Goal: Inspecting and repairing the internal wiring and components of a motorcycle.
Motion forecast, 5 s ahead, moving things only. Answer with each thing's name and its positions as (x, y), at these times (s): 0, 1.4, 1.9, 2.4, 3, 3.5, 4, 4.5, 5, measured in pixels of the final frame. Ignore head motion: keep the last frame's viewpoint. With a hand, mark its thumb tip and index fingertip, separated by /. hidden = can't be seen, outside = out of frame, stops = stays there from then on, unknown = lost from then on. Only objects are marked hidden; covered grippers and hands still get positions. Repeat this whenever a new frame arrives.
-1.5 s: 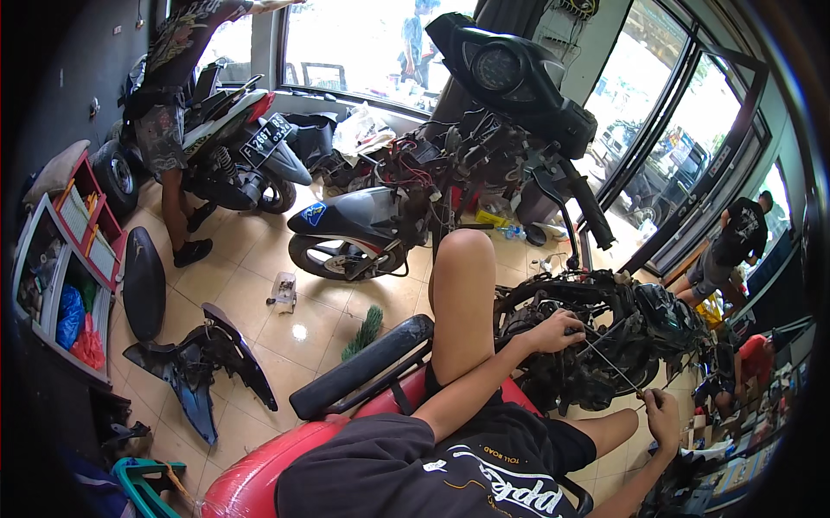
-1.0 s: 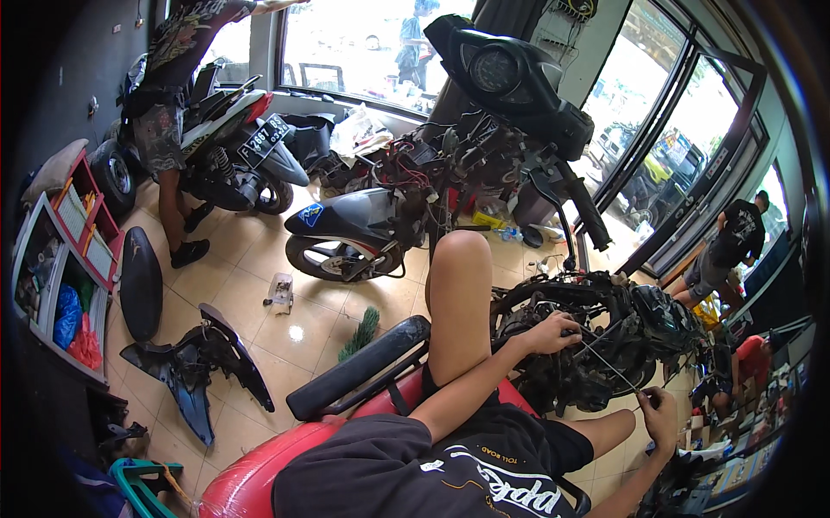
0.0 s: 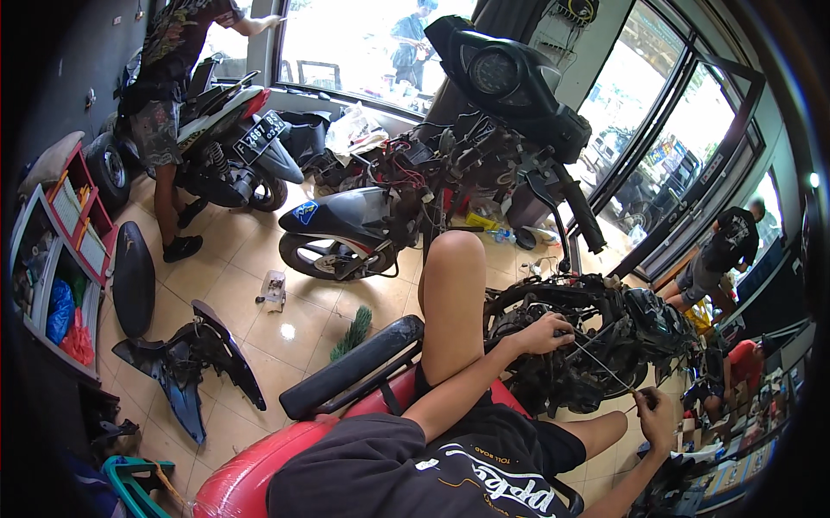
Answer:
long screwdriver with amber handle: (613, 374) (613, 373) (622, 370) (628, 360) (636, 338) (634, 302) (623, 317) (621, 326) (630, 322)
thin black rubber hose: hidden (572, 325) (582, 317) (592, 309) (582, 304) (574, 300) (576, 299) stops
left hand: (574, 341)/(574, 335) (567, 340)/(565, 334) (582, 326)/(579, 324) (591, 314)/(586, 314) (587, 304)/(584, 306) (574, 291)/(571, 295) (572, 297)/(568, 300) (577, 301)/(571, 304) (577, 304)/(575, 306)
right hand: (641, 395)/(641, 396) (641, 392)/(640, 392) (647, 392)/(645, 393) (647, 386)/(645, 387) (661, 358)/(659, 365) (658, 313)/(656, 312) (648, 331)/(645, 329) (650, 344)/(646, 339) (659, 336)/(654, 332)

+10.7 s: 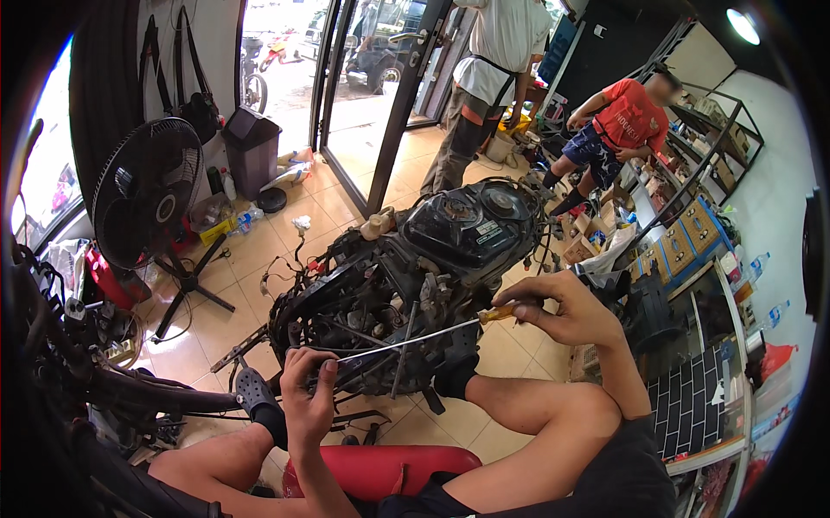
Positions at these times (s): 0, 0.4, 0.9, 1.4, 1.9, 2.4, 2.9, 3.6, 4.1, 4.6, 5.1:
long screwdriver with amber handle: (437, 334) (435, 334) (440, 342) (446, 334) (444, 329) (446, 332) (447, 338) (444, 342) (446, 345) (474, 301) (455, 338)
thin black rubber hose: (337, 350) (336, 348) (339, 350) (336, 348) (342, 349) (344, 352) (342, 353) (336, 354) (328, 355) (326, 356) (316, 356)
left hand: (336, 362)/(336, 362) (335, 362)/(334, 361) (340, 364)/(342, 363) (337, 359)/(340, 359) (333, 357)/(338, 358) (337, 360)/(340, 361) (337, 361)/(340, 362) (339, 364)/(341, 366) (342, 370)/(345, 367) (297, 367)/(304, 359) (311, 379)/(318, 367)
right hand: (516, 307)/(500, 301) (517, 307)/(497, 294) (507, 325)/(496, 315) (521, 313)/(511, 301) (518, 308)/(507, 292) (517, 311)/(504, 294) (519, 329)/(504, 313) (511, 329)/(501, 316) (511, 332)/(504, 317) (559, 306)/(552, 282) (541, 324)/(539, 299)

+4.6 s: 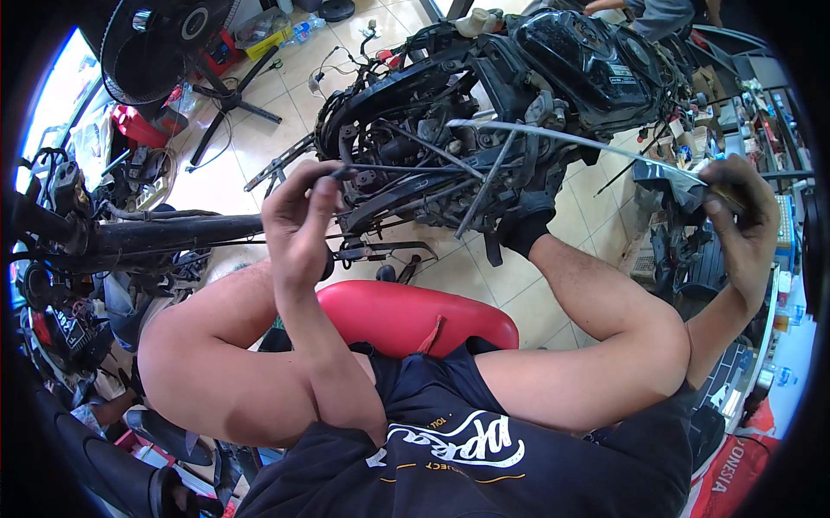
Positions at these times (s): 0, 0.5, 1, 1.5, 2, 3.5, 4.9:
long screwdriver with amber handle: (604, 146) (570, 185) (576, 190) (571, 203) (579, 244) (580, 237) (594, 147)
thin black rubber hose: (384, 168) (371, 166) (367, 167) (370, 167) (355, 172) (356, 181) (340, 180)
left hand: (338, 183)/(351, 171) (356, 202)/(371, 183) (373, 197)/(385, 180) (386, 203)/(396, 184) (417, 255)/(433, 228) (365, 242)/(374, 225) (223, 196)/(240, 176)
right hand: (702, 207)/(705, 173) (684, 218)/(688, 184) (700, 207)/(687, 196) (697, 213)/(681, 205) (684, 240)/(677, 234) (688, 252)/(687, 221) (647, 163)/(648, 160)

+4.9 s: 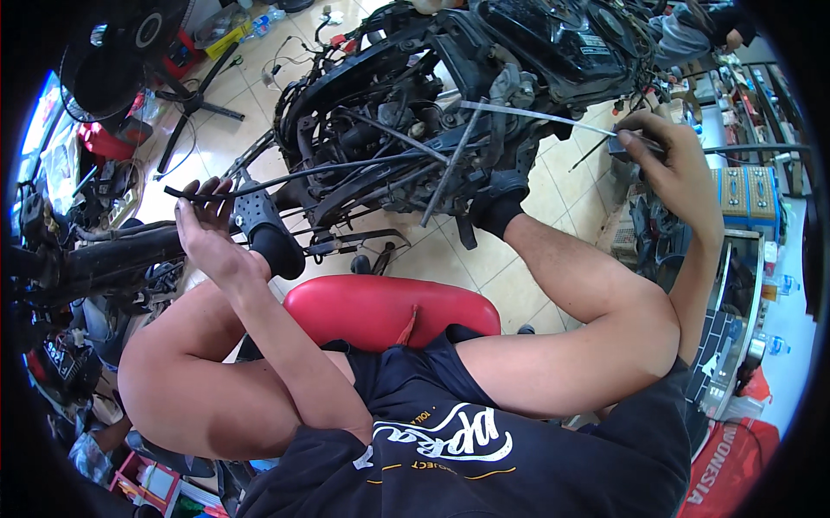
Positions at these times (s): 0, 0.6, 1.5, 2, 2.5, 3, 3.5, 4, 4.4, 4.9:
long screwdriver with amber handle: (568, 122) (565, 135) (543, 128) (522, 160) (519, 158) (527, 166) (532, 163) (532, 168) (529, 172) (541, 176)
thin black rubber hose: (298, 175) (304, 174) (385, 159) (371, 161) (362, 161) (354, 158) stops
left hand: (180, 205)/(197, 181) (203, 201)/(228, 183) (328, 183)/(334, 175) (335, 188)/(343, 173) (324, 181)/(335, 164) (335, 190)/(350, 174) (339, 195)/(352, 185) (339, 195)/(349, 182) (343, 200)/(351, 194) (349, 205)/(355, 197)
right hand: (627, 138)/(628, 134) (623, 147)/(624, 143) (616, 154)/(608, 143) (605, 175)/(596, 159) (607, 173)/(601, 161) (611, 177)/(606, 164) (615, 175)/(606, 161) (612, 178)/(605, 165) stops

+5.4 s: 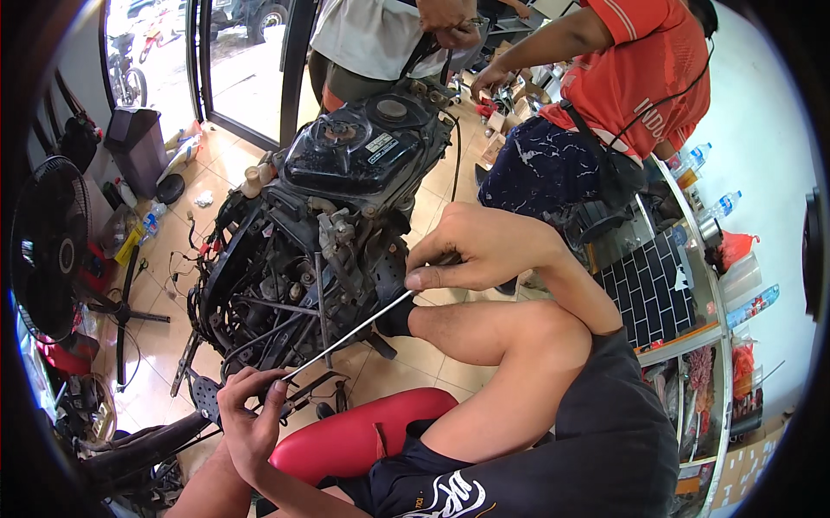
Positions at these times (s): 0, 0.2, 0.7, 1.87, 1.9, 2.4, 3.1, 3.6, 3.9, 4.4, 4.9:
thin black rubber hose: (243, 347) (243, 347) (242, 347) (241, 349) (241, 349) (242, 350) (231, 361) (229, 360) (226, 361) stops
left hand: (283, 388)/(283, 376) (285, 387)/(286, 375) (288, 388)/(290, 376) (295, 384)/(294, 372) (293, 384)/(293, 372) (290, 377)/(289, 366) (303, 370)/(300, 358) (303, 369)/(302, 356) (304, 369)/(302, 356) (303, 371)/(300, 358) (299, 378)/(297, 365)
right hand: (423, 293)/(419, 279) (417, 289)/(411, 274) (415, 293)/(412, 282) (408, 305)/(400, 296) (408, 305)/(399, 295) (407, 292)/(417, 268) (426, 280)/(430, 258) (431, 271)/(432, 255) (433, 271)/(426, 256) (440, 269)/(425, 253) (440, 271)/(429, 258)

